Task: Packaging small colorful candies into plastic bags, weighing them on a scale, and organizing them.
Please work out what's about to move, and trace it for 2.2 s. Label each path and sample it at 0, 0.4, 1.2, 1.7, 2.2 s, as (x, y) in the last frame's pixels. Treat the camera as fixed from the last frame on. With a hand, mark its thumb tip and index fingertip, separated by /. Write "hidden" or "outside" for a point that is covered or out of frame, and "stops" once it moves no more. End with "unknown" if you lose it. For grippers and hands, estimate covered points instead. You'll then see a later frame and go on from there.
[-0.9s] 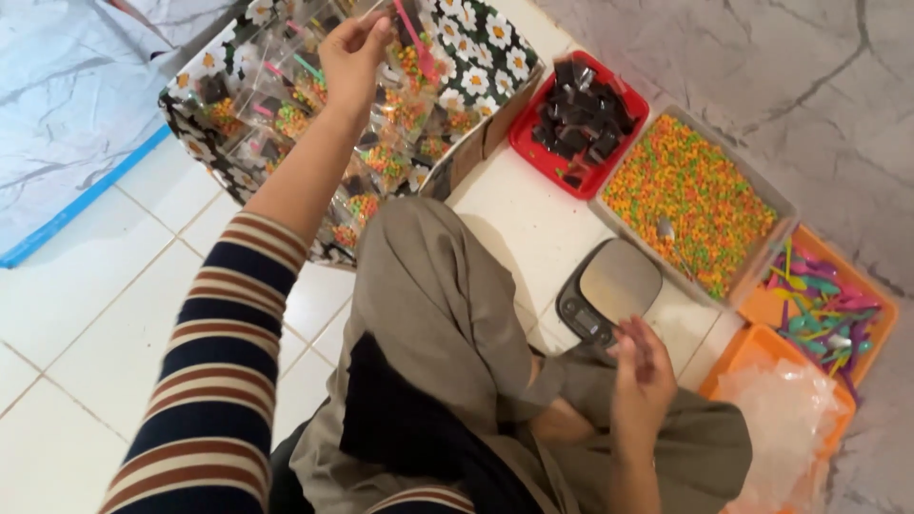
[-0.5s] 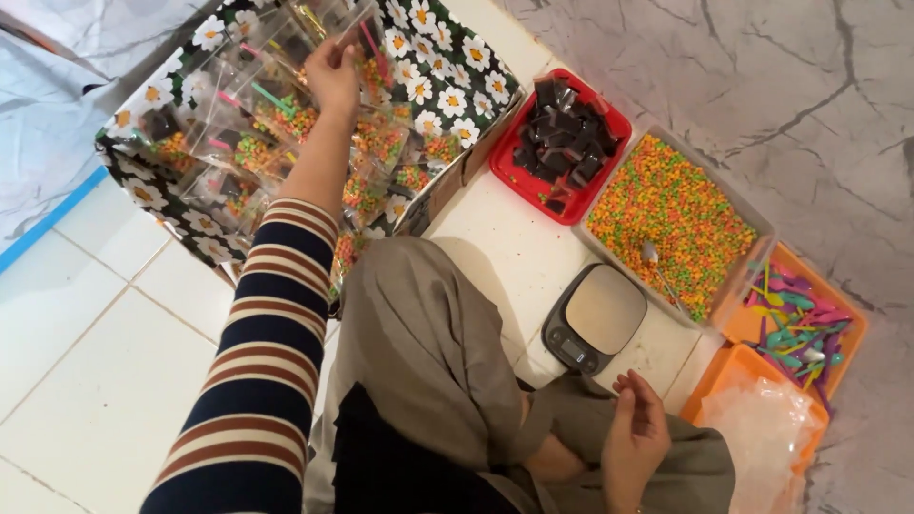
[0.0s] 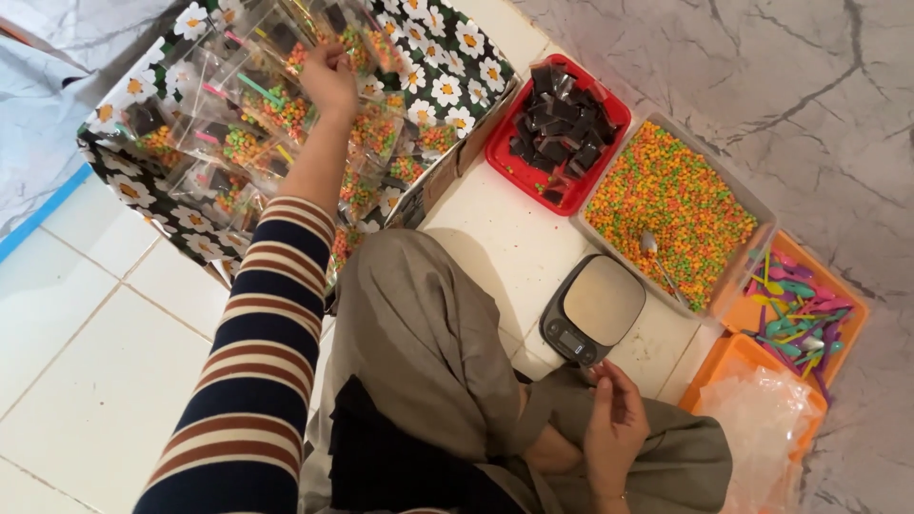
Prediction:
small empty clear plastic bag: hidden hidden hidden (808, 481) outside
left hand: (340, 58)/(340, 48) (501, 141)/(507, 129) (569, 290)/(576, 284) (576, 302)/(588, 295) (722, 419)/(741, 418)
right hand: (603, 383)/(606, 363) (629, 406)/(629, 386) outside (774, 482)/(813, 499) outside

